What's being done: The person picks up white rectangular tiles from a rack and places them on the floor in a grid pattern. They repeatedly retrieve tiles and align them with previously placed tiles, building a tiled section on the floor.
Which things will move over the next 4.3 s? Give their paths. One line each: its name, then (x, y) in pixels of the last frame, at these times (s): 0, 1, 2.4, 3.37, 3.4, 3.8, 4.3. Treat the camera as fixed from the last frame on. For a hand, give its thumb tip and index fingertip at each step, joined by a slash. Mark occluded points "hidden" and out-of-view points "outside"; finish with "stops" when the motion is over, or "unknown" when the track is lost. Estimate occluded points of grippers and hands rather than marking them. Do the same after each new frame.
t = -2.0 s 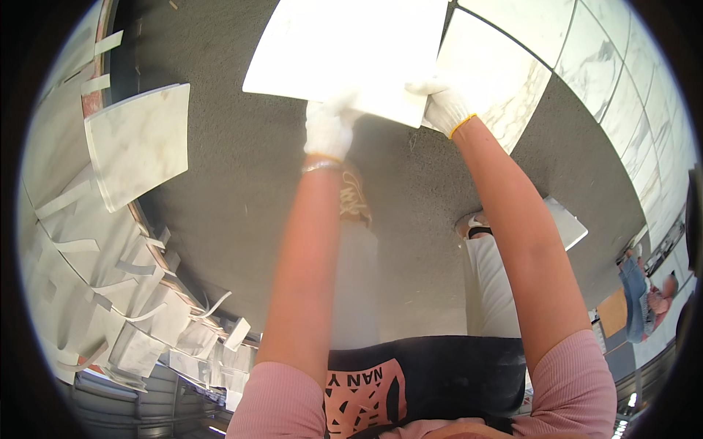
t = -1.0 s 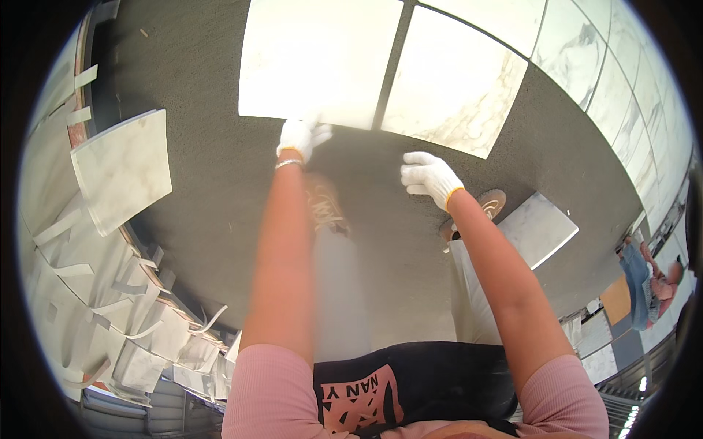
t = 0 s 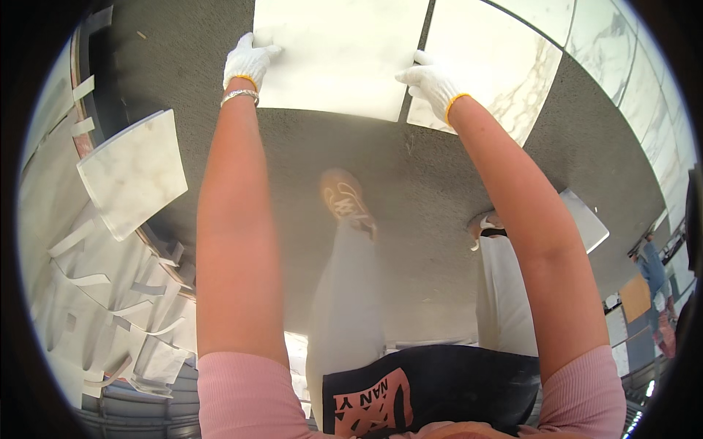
white marble tile: (335, 53) (336, 50) (339, 38) stops
grey-veined marble tile: (583, 222) (583, 222) (561, 251) (617, 368) (615, 368) (602, 355) (612, 264)
left hand: (276, 49)/(252, 38) (278, 56)/(251, 41) (303, 329)/(286, 300) (570, 378)/(572, 342) (571, 380)/(572, 342) (538, 399)/(547, 347) (572, 288)/(568, 243)
right hand: (397, 73)/(405, 61) (402, 78)/(412, 57) (539, 270)/(538, 263) (584, 383)/(584, 342) (581, 382)/(579, 341) (609, 328)/(598, 309) (600, 250)/(588, 247)

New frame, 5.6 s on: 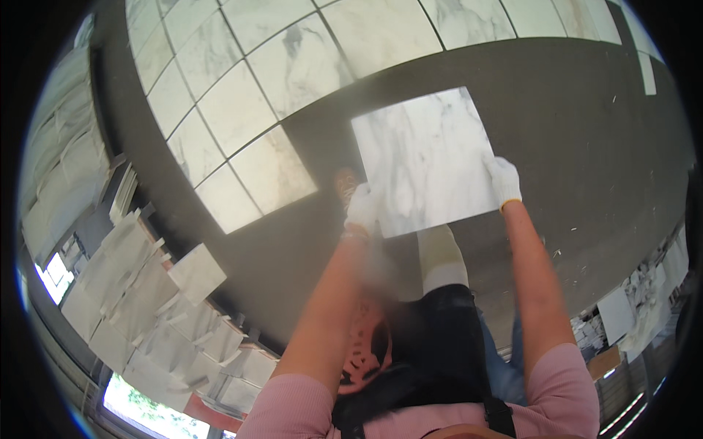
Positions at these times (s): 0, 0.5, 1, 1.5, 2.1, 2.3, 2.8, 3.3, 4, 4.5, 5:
grey-veined marble tile: (424, 160) (412, 113) (411, 110) (413, 107) (412, 107) (413, 105) (415, 97) (410, 102) (411, 97) stops
left hand: (377, 185)/(376, 185) (387, 137)/(383, 141) (387, 137)/(382, 140) (388, 143)/(382, 144) (388, 143)/(385, 147) (391, 141)/(390, 142) (393, 141)/(399, 148) (403, 150)/(399, 152) (395, 142)/(391, 147) (394, 137)/(381, 132) (395, 136)/(384, 132)
right hand: (488, 155)/(487, 166) (469, 109)/(471, 116) (464, 104)/(466, 111) (461, 104)/(468, 111) (466, 105)/(470, 112) (467, 106)/(474, 116) (468, 102)/(479, 112) (464, 106)/(476, 115) (461, 104)/(472, 104) (462, 116)/(475, 109) (463, 116)/(477, 106)

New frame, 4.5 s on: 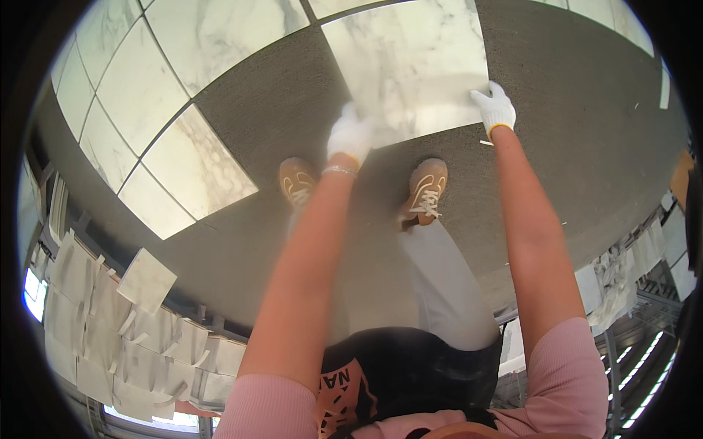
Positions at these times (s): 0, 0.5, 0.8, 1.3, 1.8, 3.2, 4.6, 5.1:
left hand: (373, 120)/(352, 107) (376, 119)/(357, 109) (354, 160)/(339, 137) (275, 325)/(268, 310) (252, 377)/(247, 354) (353, 422)/(344, 416) (367, 370)/(363, 367) (387, 367)/(389, 365)
right hand: (472, 94)/(488, 85) (474, 95)/(492, 81) (455, 144)/(468, 125) (424, 290)/(422, 255) (464, 388)/(471, 348) (577, 311)/(581, 319) (193, 312)/(185, 310) (255, 371)/(253, 361)

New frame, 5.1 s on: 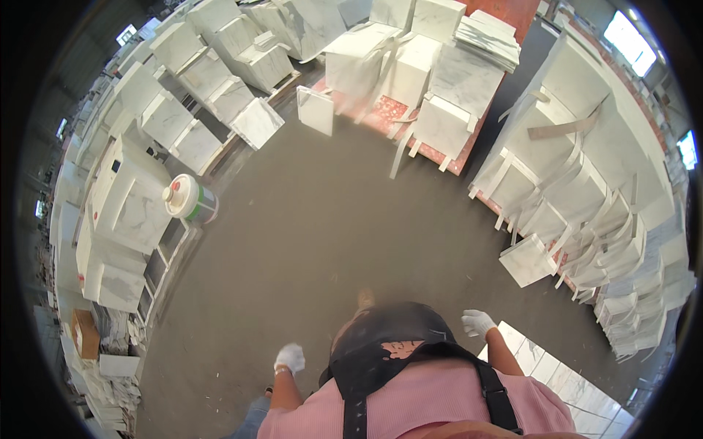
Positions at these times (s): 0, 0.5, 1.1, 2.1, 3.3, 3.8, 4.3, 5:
long white foam strip: hidden hidden (430, 78) (430, 78) (399, 63) (396, 69) (410, 98) (399, 72)
left hand: (300, 360)/(298, 360) (306, 253)/(308, 249) (295, 211)/(292, 213) (291, 122)/(288, 126) (365, 89)/(365, 84) (360, 69)/(364, 71) (361, 63)/(365, 66) (376, 62)/(381, 60)
right hand: (464, 318)/(463, 314) (471, 306)/(471, 309) (452, 173)/(452, 173) (401, 65)/(414, 70) (395, 57)/(396, 63) (388, 65)/(387, 68) (425, 80)/(427, 82) (420, 55)/(419, 55)

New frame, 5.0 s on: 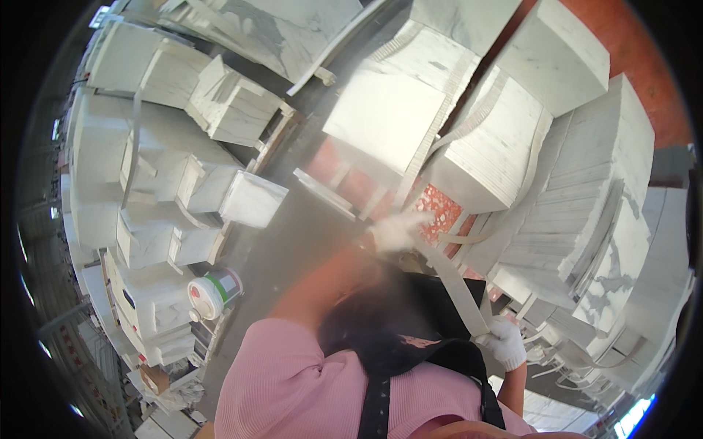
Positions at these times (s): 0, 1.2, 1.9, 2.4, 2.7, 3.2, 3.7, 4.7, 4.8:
long white foam strip: (450, 280) (232, 207) (221, 141) (139, 105) (235, 18) (227, 21) stops
left hand: (418, 240)/(428, 221) (296, 306)/(300, 291) (214, 249)/(216, 242) (101, 49)/(100, 38) (161, 34)/(168, 17) (229, 159)/(239, 146) (277, 130)/(282, 125) (344, 100)/(339, 98) (343, 100)/(340, 97)
right hand: (479, 342)/(480, 330) (170, 332)/(173, 303) (412, 295)/(419, 289) (364, 302)/(366, 299) (326, 292)/(336, 287) (296, 330)/(301, 329) (325, 326)/(324, 324) (477, 196)/(486, 183) (476, 195)/(485, 184)

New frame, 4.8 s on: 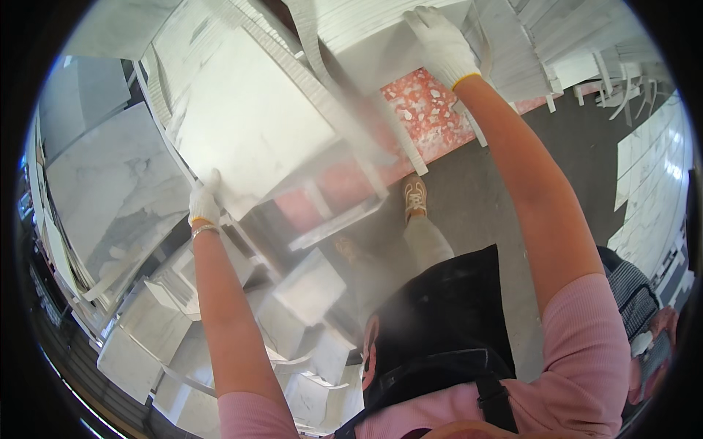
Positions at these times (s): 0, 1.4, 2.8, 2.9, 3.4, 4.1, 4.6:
plain white marble tile: (250, 124) (216, 325) (447, 357) (462, 349) (536, 318) (613, 309) (614, 287)
pale grey-white marble tile: (395, 55) (479, 227) (417, 355) (423, 358) (452, 367) (502, 360) (546, 358)
left hand: (214, 171)/(214, 170) (205, 295)/(202, 279) (401, 352)/(399, 333) (422, 346)/(422, 327) (528, 304)/(527, 294) (617, 306)/(615, 301) (616, 279)/(615, 274)
right hand: (421, 35)/(408, 14) (509, 259)/(508, 256) (398, 373)/(395, 371) (406, 373)/(404, 371) (433, 378)/(428, 378) (495, 365)/(490, 366) (540, 367)/(536, 367)

